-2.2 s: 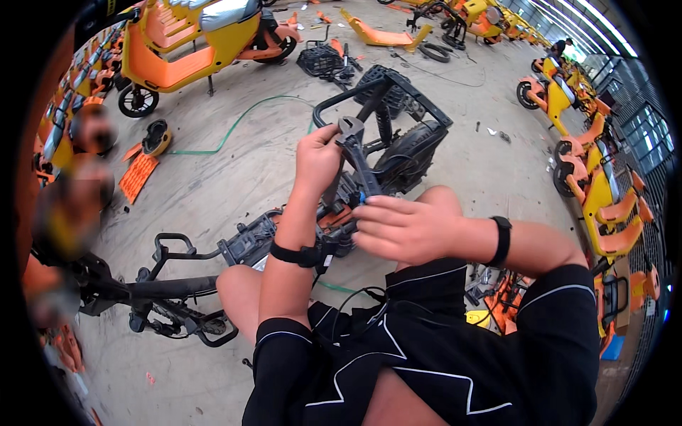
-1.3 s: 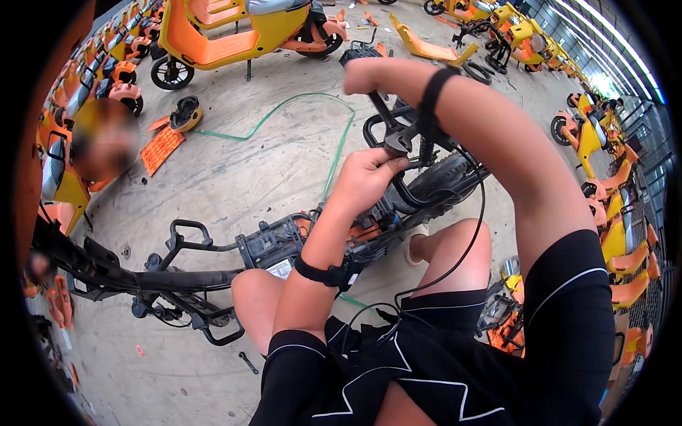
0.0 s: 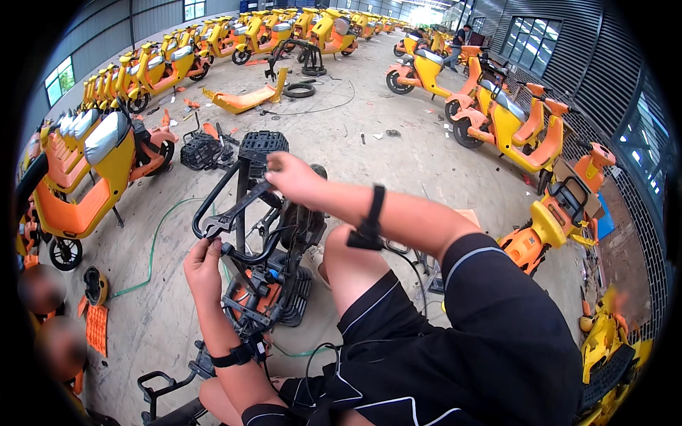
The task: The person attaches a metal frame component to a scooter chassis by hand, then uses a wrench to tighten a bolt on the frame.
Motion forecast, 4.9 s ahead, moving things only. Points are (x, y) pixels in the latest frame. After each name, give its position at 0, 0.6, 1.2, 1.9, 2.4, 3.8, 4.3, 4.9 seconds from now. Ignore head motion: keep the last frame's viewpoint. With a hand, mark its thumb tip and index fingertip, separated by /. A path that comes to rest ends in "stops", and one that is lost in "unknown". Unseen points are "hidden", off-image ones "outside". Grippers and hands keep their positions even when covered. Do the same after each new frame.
adjustable wrench: (243, 203) (239, 229) (235, 265) (212, 197) hidden (205, 201) (200, 284) (242, 249)
right hand: (268, 177)/(265, 167) (159, 279)/(157, 273) (278, 326)/(258, 321) (227, 168)/(222, 166) (185, 322)/(181, 313) (188, 178)/(190, 173) (227, 347)/(217, 346) (299, 280)/(275, 268)

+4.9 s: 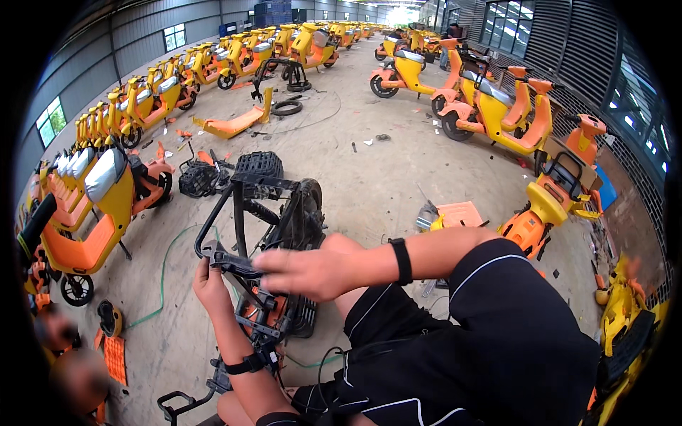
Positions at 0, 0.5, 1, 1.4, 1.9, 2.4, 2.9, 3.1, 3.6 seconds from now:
adjustable wrench: (239, 264) (225, 210) (219, 291) (248, 235) (214, 216) (214, 281) (247, 247) (252, 217) (213, 193)
left hand: (216, 261)/(214, 251) (227, 257)/(228, 261) (226, 259)/(226, 255) (222, 255)/(222, 250) (231, 254)/(231, 250) (227, 263)/(225, 253) (225, 252)/(224, 248) (227, 252)/(227, 248) (230, 252)/(230, 250)
right hand: (294, 287)/(270, 278) (206, 192)/(212, 191) (235, 354)/(221, 347) (297, 223)/(274, 219) (196, 209)/(197, 205) (232, 331)/(228, 325) (288, 258)/(275, 247) (284, 192)/(277, 193) (201, 157)/(200, 165)

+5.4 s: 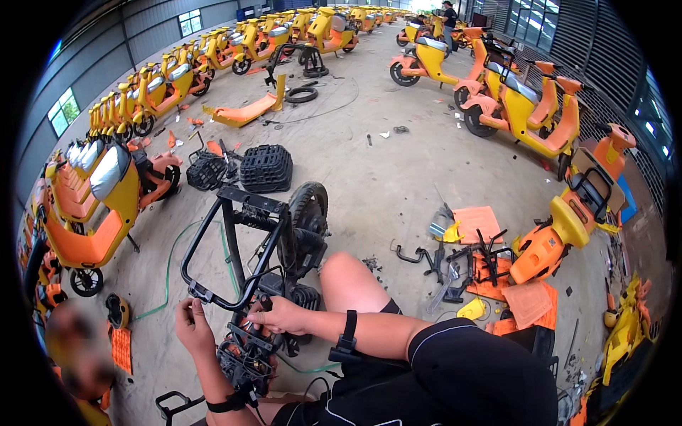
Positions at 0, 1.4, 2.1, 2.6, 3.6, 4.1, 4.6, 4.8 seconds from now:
adjustable wrench: (264, 317) (269, 317) (270, 320) (271, 321) (270, 324) (273, 325) (276, 328) (282, 328)
small dark bolt: (192, 301) (198, 293) (198, 292) (198, 292) (198, 295) (197, 295) (192, 332) (208, 346)
left hand: (197, 300)/(194, 300) (206, 291)/(200, 285) (207, 292)/(203, 289) (206, 291)/(205, 290) (210, 293)/(204, 289) (207, 291)/(203, 290) (175, 321)/(186, 321) (196, 338)/(203, 332)

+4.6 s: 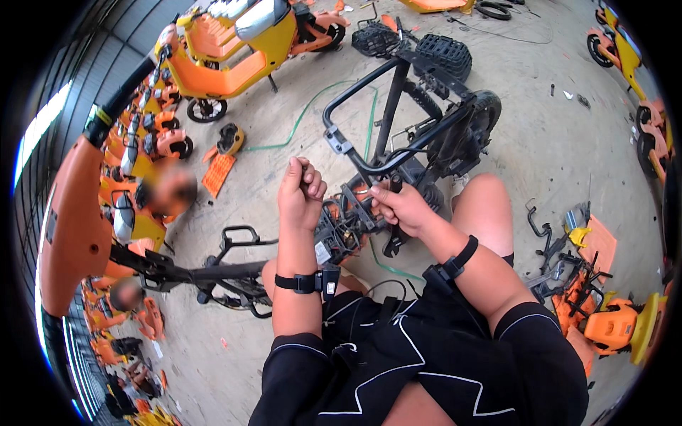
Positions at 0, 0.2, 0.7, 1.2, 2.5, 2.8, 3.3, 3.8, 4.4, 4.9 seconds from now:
adjustable wrench: (395, 213) (403, 217) (397, 220) (395, 224) (398, 101) (400, 104) (397, 103) (373, 95) (369, 109) (371, 115)
small metal driver bit: (364, 192) (376, 198) (368, 203) (367, 215) (306, 120) (314, 121) (317, 124) (322, 124) stops
small dark bolt: (306, 176) (314, 197) (327, 207) hidden hidden hidden hidden hidden hidden hidden
left hand: (292, 158)/(305, 162) (306, 183)/(317, 181) (308, 186)/(323, 197) (369, 212)/(375, 226) (314, 123)/(323, 126) (323, 125)/(328, 124) (327, 129)/(328, 128) (333, 127)/(329, 130) (333, 126)/(328, 132) (331, 130)/(327, 135)
right hand: (375, 189)/(374, 196) (386, 187)/(382, 194) (381, 192)/(375, 199) (368, 206)/(372, 214) (431, 63)/(411, 71) (431, 63)/(412, 72) (430, 63)/(411, 72) (421, 66)/(401, 80) (414, 80)/(399, 95) (409, 99)/(396, 113)

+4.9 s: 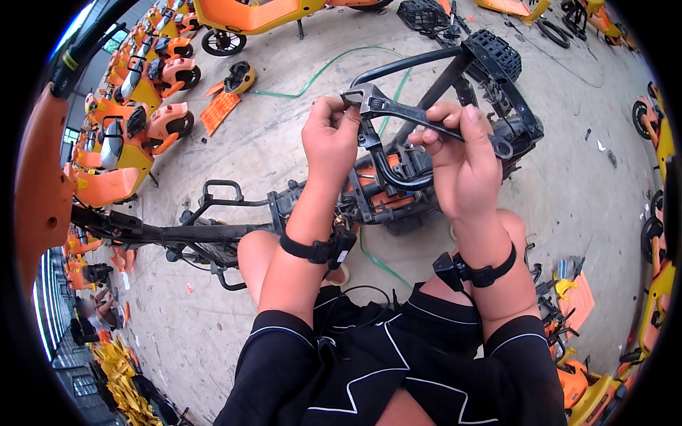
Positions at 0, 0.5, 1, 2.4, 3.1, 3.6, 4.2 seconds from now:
adjustable wrench: (418, 115) (411, 128) (403, 138) (395, 170) (355, 222) (371, 167) (392, 135)
left hand: (355, 109)/(348, 113) (352, 110)/(348, 113) (356, 110)/(351, 113) (306, 147)/(326, 172) (319, 194)/(319, 192) (342, 144)/(348, 152) (349, 131)/(349, 126)
right hand: (473, 113)/(452, 125) (464, 134)/(442, 140) (442, 150)/(424, 148) (463, 167)/(435, 173) (344, 212)/(334, 215) (375, 172)/(378, 162) (386, 144)/(394, 111)

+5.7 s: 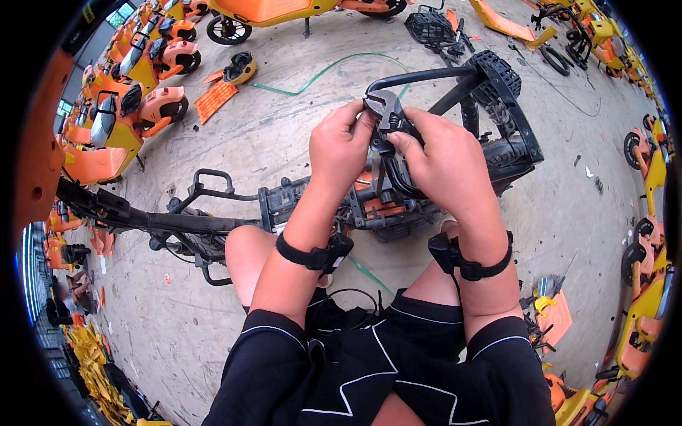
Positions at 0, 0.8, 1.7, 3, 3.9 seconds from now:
adjustable wrench: (407, 130) (405, 124) (414, 100) (406, 80) (441, 71)
left hand: (371, 113)/(367, 105) (372, 113)/(370, 105) (375, 115)/(370, 110) (360, 111)/(355, 106) (395, 104)/(378, 100)
right hand: (399, 136)/(410, 122) (405, 131)/(412, 115) (421, 106)/(404, 86) (433, 102)/(425, 79) (460, 92)/(457, 84)

